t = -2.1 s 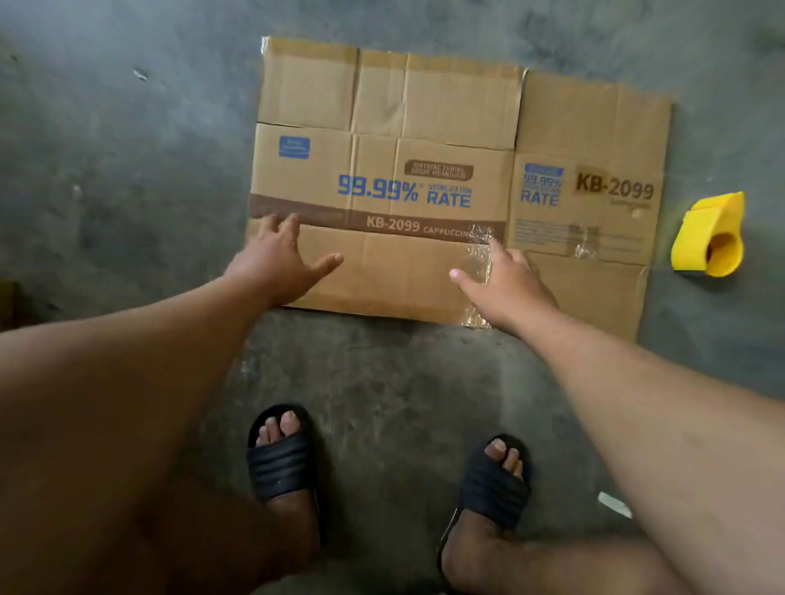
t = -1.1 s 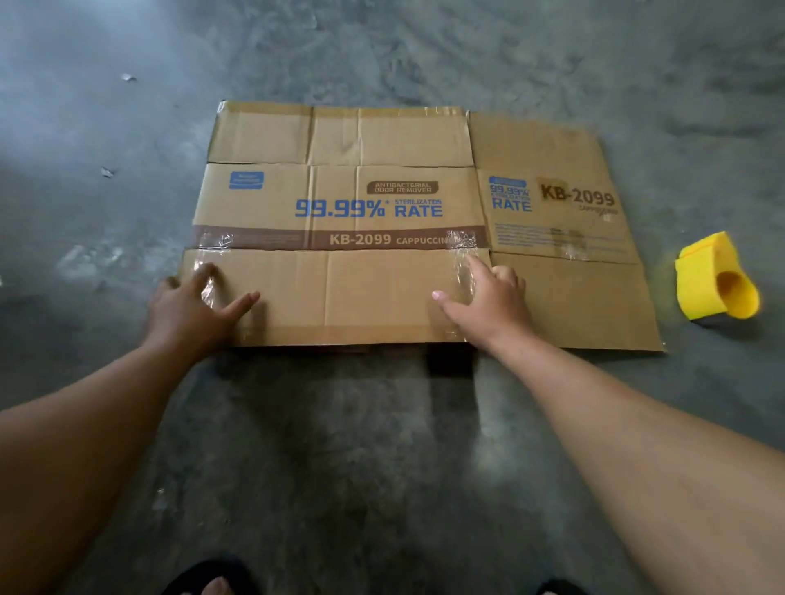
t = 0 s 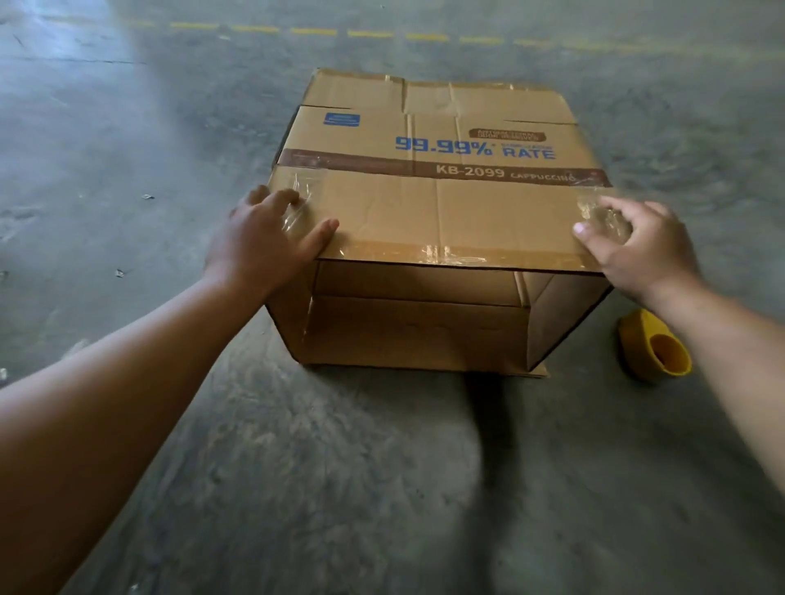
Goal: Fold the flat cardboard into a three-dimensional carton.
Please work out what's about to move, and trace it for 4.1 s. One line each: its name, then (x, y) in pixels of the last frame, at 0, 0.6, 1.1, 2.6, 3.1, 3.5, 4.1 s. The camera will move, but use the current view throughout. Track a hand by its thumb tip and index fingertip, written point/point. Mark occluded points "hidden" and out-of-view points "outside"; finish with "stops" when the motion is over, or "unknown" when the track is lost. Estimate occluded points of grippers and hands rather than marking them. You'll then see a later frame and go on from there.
brown cardboard box: (435, 221) (428, 222) (432, 223) (394, 247) (414, 236) (400, 226) (407, 239)
left hand: (335, 221)/(300, 198) (286, 243)/(239, 205) (268, 295)/(261, 262) (121, 5)/(113, 49) (126, 10)/(154, 48) (191, 6)/(220, 30) (283, 175)/(269, 131)
right hand: (578, 224)/(603, 199) (581, 238)/(606, 223) (559, 286)/(595, 272) (627, 65)/(627, 99) (438, 10)/outside outside (336, 1)/outside

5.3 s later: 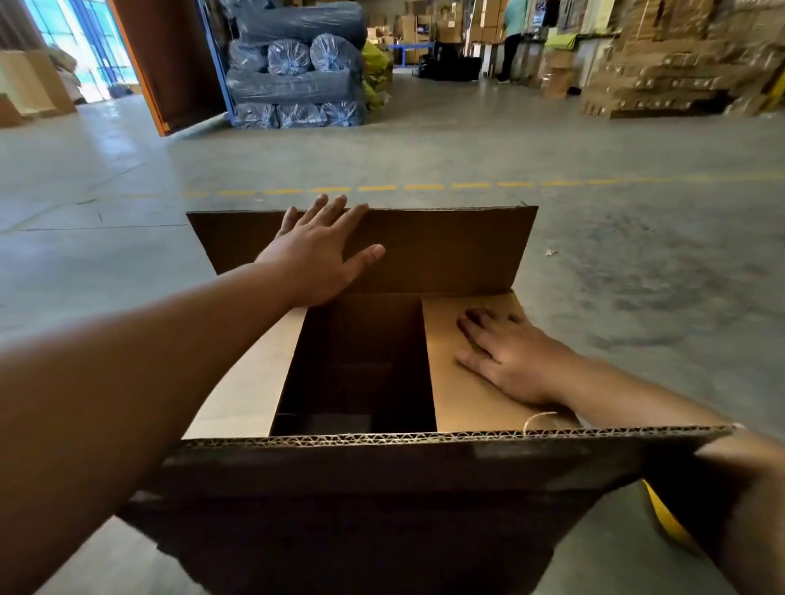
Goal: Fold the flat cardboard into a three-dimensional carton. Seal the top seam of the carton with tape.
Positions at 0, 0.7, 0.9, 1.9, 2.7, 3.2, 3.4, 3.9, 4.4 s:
brown cardboard box: (392, 417) (346, 432) (313, 466) (356, 428) (361, 442) (376, 441) (370, 440) (387, 408) (392, 397)
yellow tape dispenser: (666, 515) (666, 515) (666, 515) (666, 515) (666, 515) (666, 515) (666, 515) (673, 492) (673, 481)
left hand: (380, 247)/(365, 200) (379, 266)/(380, 202) (312, 358)/(380, 253) (329, 363)/(305, 308) (355, 364)/(347, 320) (406, 361)/(390, 318) (487, 369)/(473, 323) (563, 371)/(541, 322) (562, 370)/(546, 324)
right hand: (458, 356)/(458, 315) (463, 298)/(450, 239) (411, 426)/(364, 302) (380, 330)/(399, 285) (379, 365)/(403, 323) (505, 355)/(515, 321) (529, 349)/(532, 326) (666, 488)/(677, 479) (660, 500)/(663, 462)

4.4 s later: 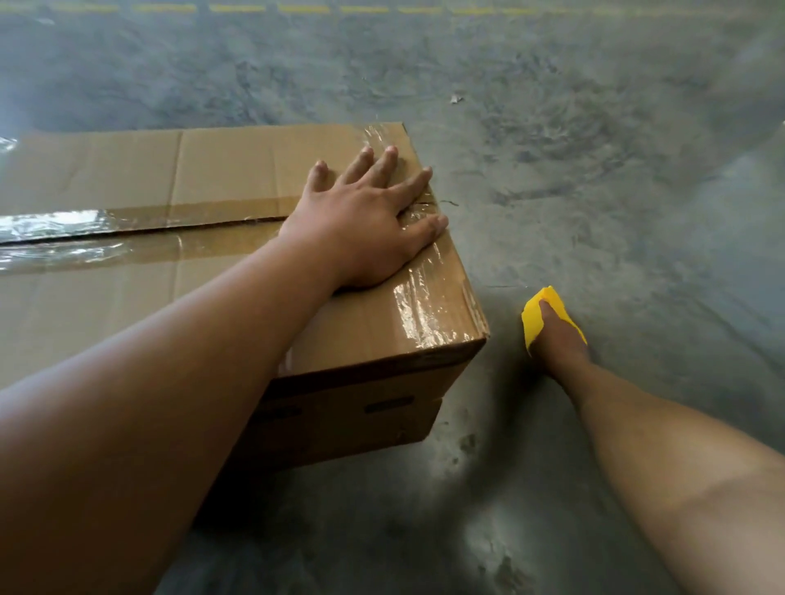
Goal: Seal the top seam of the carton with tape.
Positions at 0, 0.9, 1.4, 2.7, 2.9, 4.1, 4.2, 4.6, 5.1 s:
brown cardboard box: (233, 276) (252, 309) (202, 332) (226, 327) stops
left hand: (444, 215)/(430, 160) (66, 216)/(78, 179) outside outside outside outside outside outside outside
right hand: (538, 337)/(544, 304) outside/(48, 41) outside outside outside outside outside outside outside

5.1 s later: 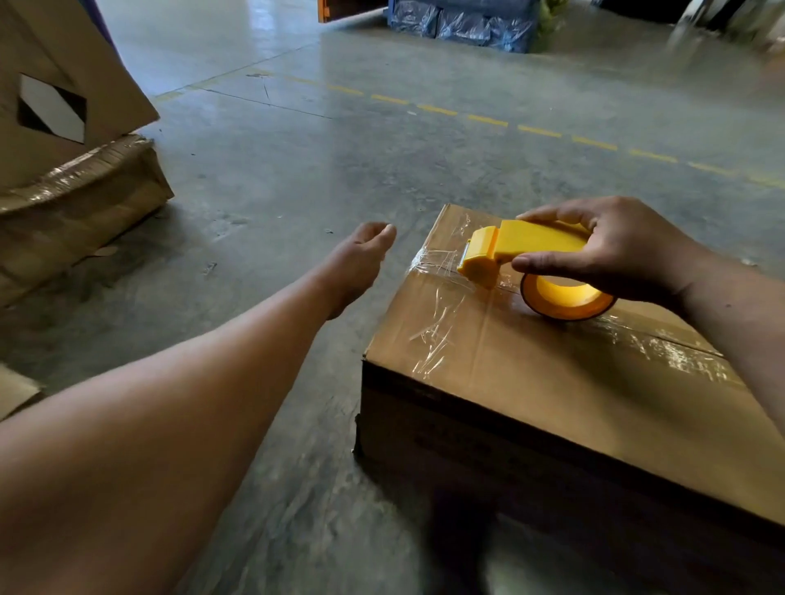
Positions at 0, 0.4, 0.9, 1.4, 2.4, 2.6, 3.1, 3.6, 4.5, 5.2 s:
brown cardboard box: (564, 393) (573, 389) (592, 407) (597, 403) (590, 392) (587, 390) (557, 382) (557, 384) (549, 376) (554, 376)
yellow tape dispenser: (542, 263) (545, 264) (586, 280) (729, 330) outside outside outside outside outside outside
left hand: (392, 226)/(394, 230) (449, 236)/(436, 217) (473, 260)/(469, 235) (480, 267)/(471, 236) (590, 299)/(583, 261) (599, 301)/(583, 258) (714, 335)/(705, 294) (729, 345)/(698, 294) outside outside
right hand: (521, 264)/(513, 216) (521, 264)/(518, 216) (567, 284)/(555, 229) (718, 333)/(689, 268) outside outside outside outside outside outside

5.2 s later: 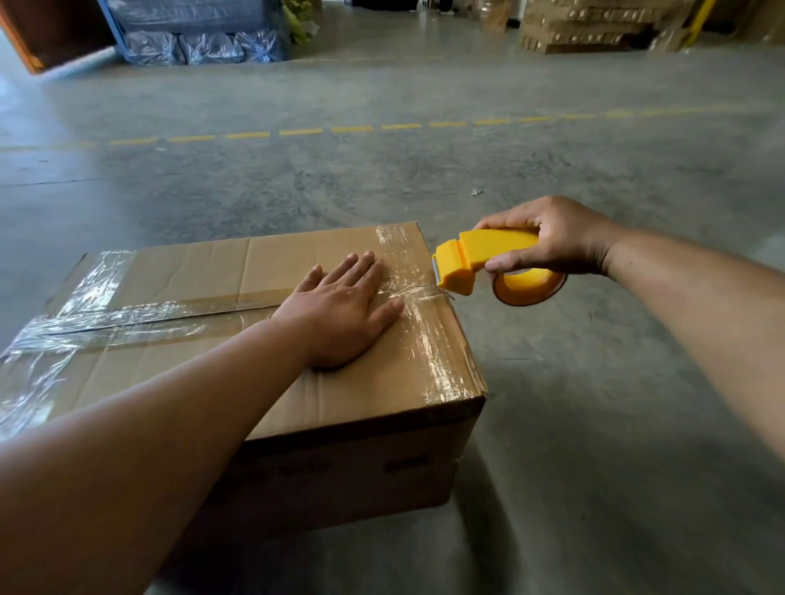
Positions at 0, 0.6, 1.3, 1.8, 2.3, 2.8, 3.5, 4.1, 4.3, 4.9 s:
brown cardboard box: (251, 374) (229, 357) (91, 368) (81, 365) (83, 364) (89, 357) (84, 365) (94, 391) (102, 389) (115, 393)
yellow tape dispenser: (499, 261) (470, 266) (317, 284) (322, 284) (336, 293) (335, 307) (348, 296) (276, 272) (250, 266) (211, 263)
left hand: (402, 299)/(382, 256) (440, 316)/(398, 244) (274, 319)/(261, 254) (276, 319)/(269, 249) (273, 317)/(265, 255) (277, 318)/(297, 277) (274, 309)/(286, 280) (101, 318)/(92, 270) (123, 286)/(131, 260) (92, 245)/(110, 269)
right hand: (490, 265)/(468, 232) (456, 270)/(438, 230) (293, 290)/(301, 244) (298, 287)/(300, 242) (309, 299)/(316, 251) (307, 309)/(318, 279) (321, 302)/(331, 253) (242, 283)/(268, 223) (223, 275)/(241, 214) (178, 271)/(210, 206)

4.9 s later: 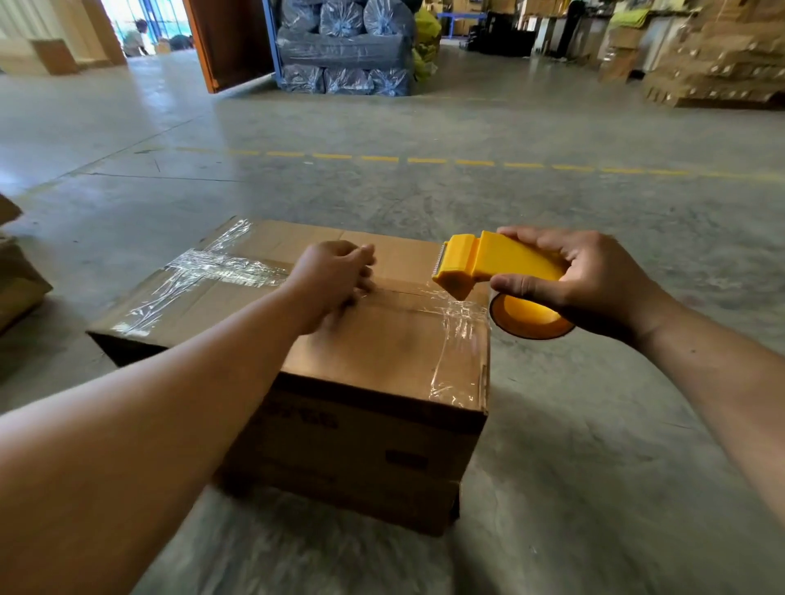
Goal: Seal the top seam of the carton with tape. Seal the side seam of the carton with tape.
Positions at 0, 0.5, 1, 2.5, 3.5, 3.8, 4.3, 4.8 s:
brown cardboard box: (319, 368) (329, 362) (406, 363) stops
yellow tape dispenser: (507, 276) (461, 246) (510, 261) (526, 255) (590, 290) (584, 282) stops
left hand: (371, 243)/(375, 264) (220, 292)/(190, 266) (315, 318)/(255, 287) (459, 234)/(463, 245) (526, 223)/(519, 228) (517, 231)/(511, 236) (508, 239)/(500, 243) (519, 228)/(510, 227)
right hand: (500, 279)/(499, 227) (455, 248)/(468, 199) (498, 260)/(517, 217) (522, 249)/(534, 215) (568, 292)/(631, 257) (565, 275)/(618, 247) (559, 267)/(600, 250) (564, 276)/(610, 255)

